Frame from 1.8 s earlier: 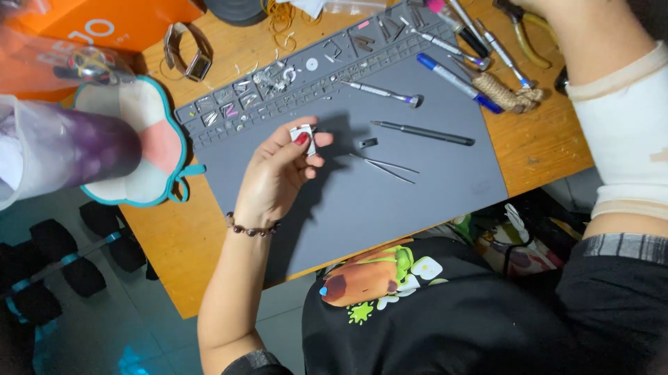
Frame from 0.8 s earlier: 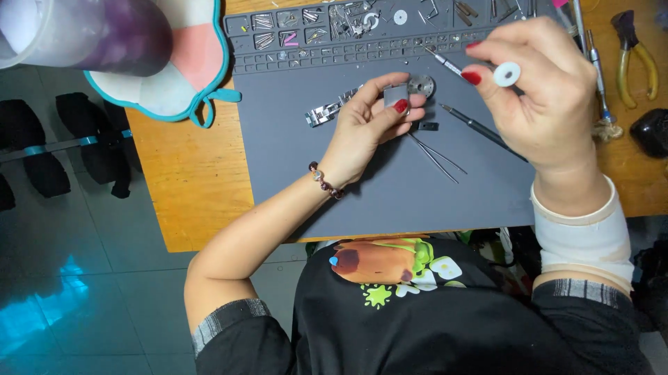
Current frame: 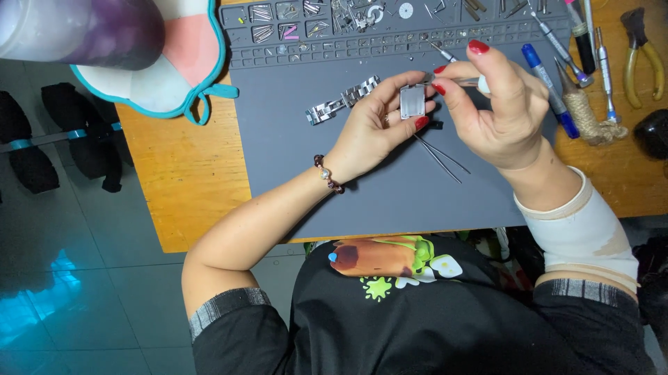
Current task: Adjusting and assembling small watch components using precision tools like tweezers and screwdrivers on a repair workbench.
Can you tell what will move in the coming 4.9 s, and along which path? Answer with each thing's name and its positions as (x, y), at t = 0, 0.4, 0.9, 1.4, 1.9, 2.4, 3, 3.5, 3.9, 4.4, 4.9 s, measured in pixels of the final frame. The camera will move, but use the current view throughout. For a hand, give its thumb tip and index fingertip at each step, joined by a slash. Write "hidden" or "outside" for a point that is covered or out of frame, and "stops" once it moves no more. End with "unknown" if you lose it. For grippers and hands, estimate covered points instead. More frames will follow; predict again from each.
white-capped precision screwdriver: (459, 82) (460, 89) (457, 85) (448, 91) (457, 88) (457, 90) (611, 29) (546, 92) (544, 91) stops
purple-capped precision screwdriver: (449, 57) (449, 57) (449, 57) (449, 57) (449, 57) (449, 57) (449, 57) (449, 57) (449, 57) (449, 57) (463, 82)
right hand: (444, 79)/(475, 52) (441, 84)/(475, 58) (434, 88)/(463, 60) (428, 97)/(459, 73) (442, 87)/(468, 64) (450, 89)/(467, 68) (617, 31)/(644, 39) (552, 98)/(557, 103) (543, 97)/(548, 98) (507, 98)/(519, 90) (508, 103)/(520, 94)

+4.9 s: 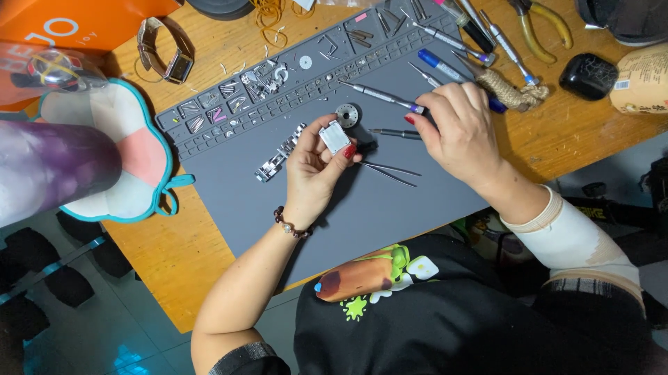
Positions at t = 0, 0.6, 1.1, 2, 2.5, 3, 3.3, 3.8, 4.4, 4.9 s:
rectangular silver watch case: (335, 136) (343, 162) (346, 155) (326, 134) (330, 133) (329, 134) (331, 136) (332, 138) (327, 151) (321, 172)
purple-capped precision screwdriver: (384, 97) (398, 113) (398, 111) (335, 111) (294, 142) (304, 129) (297, 145) (297, 148) (303, 153) (305, 172)
left hand: (350, 148)/(333, 115) (356, 182)/(354, 142) (357, 173)/(353, 136) (340, 150)/(325, 116) (344, 148)/(328, 115) (344, 146)/(328, 115) (343, 149)/(331, 119) (342, 150)/(331, 120) (340, 164)/(326, 134) (333, 182)/(307, 160)
right hand: (411, 113)/(419, 101) (446, 97)/(442, 93) (460, 88)/(453, 90) (366, 90)/(380, 40) (335, 123)/(330, 111) (335, 113)/(336, 91) (332, 126)/(332, 116) (333, 127)/(338, 118) (333, 134)/(339, 116) (320, 158)/(321, 144)

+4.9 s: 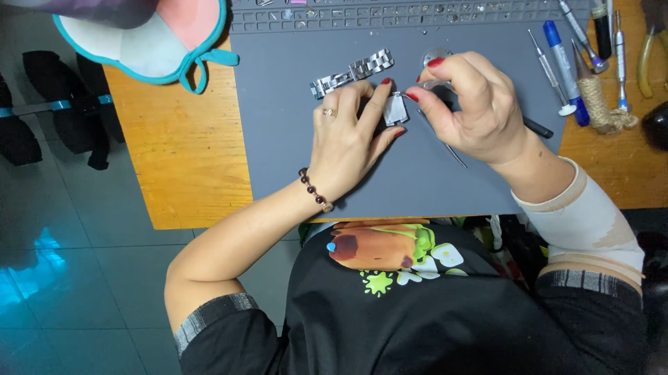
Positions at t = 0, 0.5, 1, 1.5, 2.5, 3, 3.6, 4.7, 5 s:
rectangular silver watch case: (395, 109) (392, 109) (390, 109) (392, 108) (394, 106) (394, 105) (397, 105) (403, 92) (402, 93)
purple-capped precision screwdriver: (433, 85) (423, 95) (412, 95) (423, 81) (414, 91) (426, 86) (449, 68) (427, 86) (424, 83)
left hand: (400, 126)/(387, 90) (403, 153)/(392, 118) (391, 135)/(393, 117) (392, 146)/(397, 111) (390, 141)/(401, 116) (388, 140)/(399, 115) (389, 130)/(401, 113) (394, 105)/(397, 93) (388, 104)/(396, 94)
right hand: (414, 90)/(435, 69) (403, 93)/(433, 82) (410, 92)/(423, 87) (403, 86)/(422, 67) (421, 86)/(420, 78) (412, 87)/(431, 74) (445, 64)/(462, 50) (431, 82)/(446, 75) (429, 76)/(442, 69)

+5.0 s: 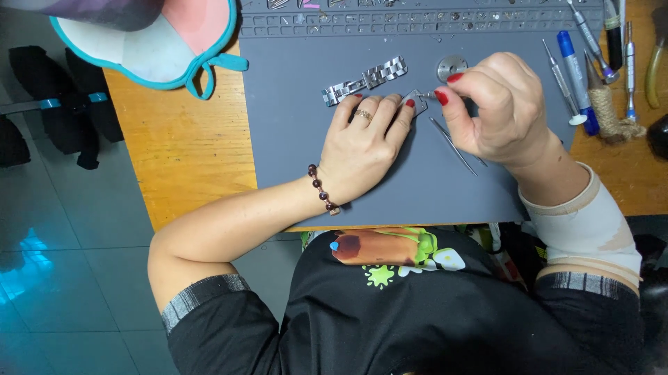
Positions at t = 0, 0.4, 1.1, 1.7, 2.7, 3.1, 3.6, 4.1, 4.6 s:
purple-capped precision screwdriver: (438, 95) (433, 90) (448, 84) (454, 80) (486, 68) (473, 93) (454, 96) (455, 90) (456, 86)
left hand: (399, 115)/(408, 104) (404, 114)/(410, 104) (406, 115)/(411, 103) (408, 114)/(411, 103) (408, 116)/(411, 106) (412, 124)/(413, 78) (414, 125)/(408, 71) stops
right hand: (443, 87)/(458, 82) (437, 86)/(450, 76) (443, 80)/(455, 71) (429, 82)/(460, 68) (473, 69)/(509, 42) (458, 87)/(490, 79) (442, 89)/(467, 81) (434, 94)/(463, 75) (438, 85)/(464, 70)

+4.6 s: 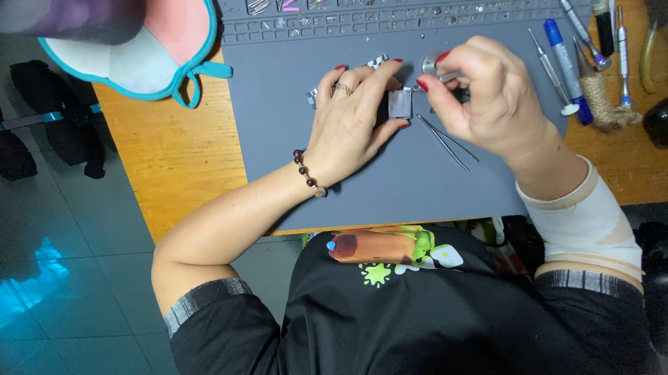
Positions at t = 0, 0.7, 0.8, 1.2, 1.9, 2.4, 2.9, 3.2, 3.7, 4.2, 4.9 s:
rectangular silver watch case: (400, 104) (401, 104) (402, 106) (410, 104) (411, 104) (412, 103) (413, 103) (412, 101) (416, 101) (423, 108) (417, 105)
purple-capped precision screwdriver: (444, 78) (441, 81) (426, 90) (457, 77) (437, 101) (438, 102) (433, 107) (441, 105) (656, 51) (535, 65) (535, 65)
black pen-shaped spring bar tool: (495, 107) (495, 107) (495, 107) (495, 107) (495, 107) (495, 107) (495, 107) (495, 107) (495, 107) (520, 109) (491, 133)
left hand: (408, 120)/(396, 67) (407, 117)/(402, 75) (409, 116)/(404, 85) (397, 128)/(404, 106) (416, 161)/(413, 113) (421, 173)/(414, 114) (428, 186)/(414, 114) (428, 183)/(414, 113) (429, 183)/(419, 113) (430, 149)/(415, 99) (404, 112)/(404, 96)
right hand: (426, 78)/(450, 61) (421, 83)/(445, 66) (428, 83)/(439, 76) (449, 79)/(471, 50) (446, 91)/(455, 78) (439, 89)/(455, 77) (429, 111)/(443, 95) (443, 92)/(446, 89) (656, 35)/outside (519, 107)/(523, 105) (496, 140)/(496, 124)

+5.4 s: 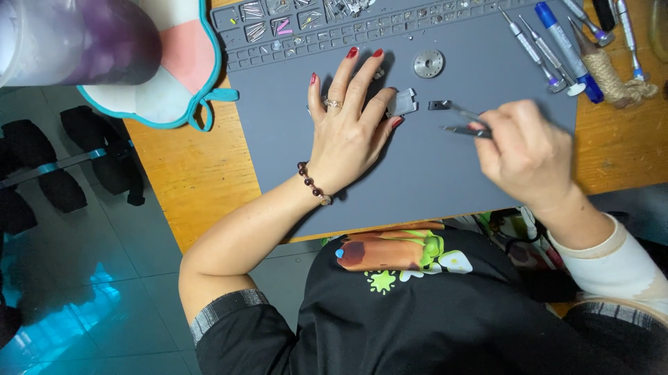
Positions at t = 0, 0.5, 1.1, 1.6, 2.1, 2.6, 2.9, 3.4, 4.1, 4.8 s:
black pen-shaped spring bar tool: (480, 133) (449, 97) (435, 92) (434, 96) (432, 99) (437, 100) (436, 108) (435, 111) (432, 112) (425, 111)
metal tweezers: (472, 117) (497, 65) stops
right hand: (487, 118)/(490, 116) (470, 100)/(455, 87) (459, 87)/(473, 104) (460, 93)/(466, 102) (449, 100)/(445, 103) (454, 102)/(446, 97) (458, 107)/(445, 105) (451, 112)/(441, 106) (449, 113)/(438, 109) (441, 111)/(431, 108)

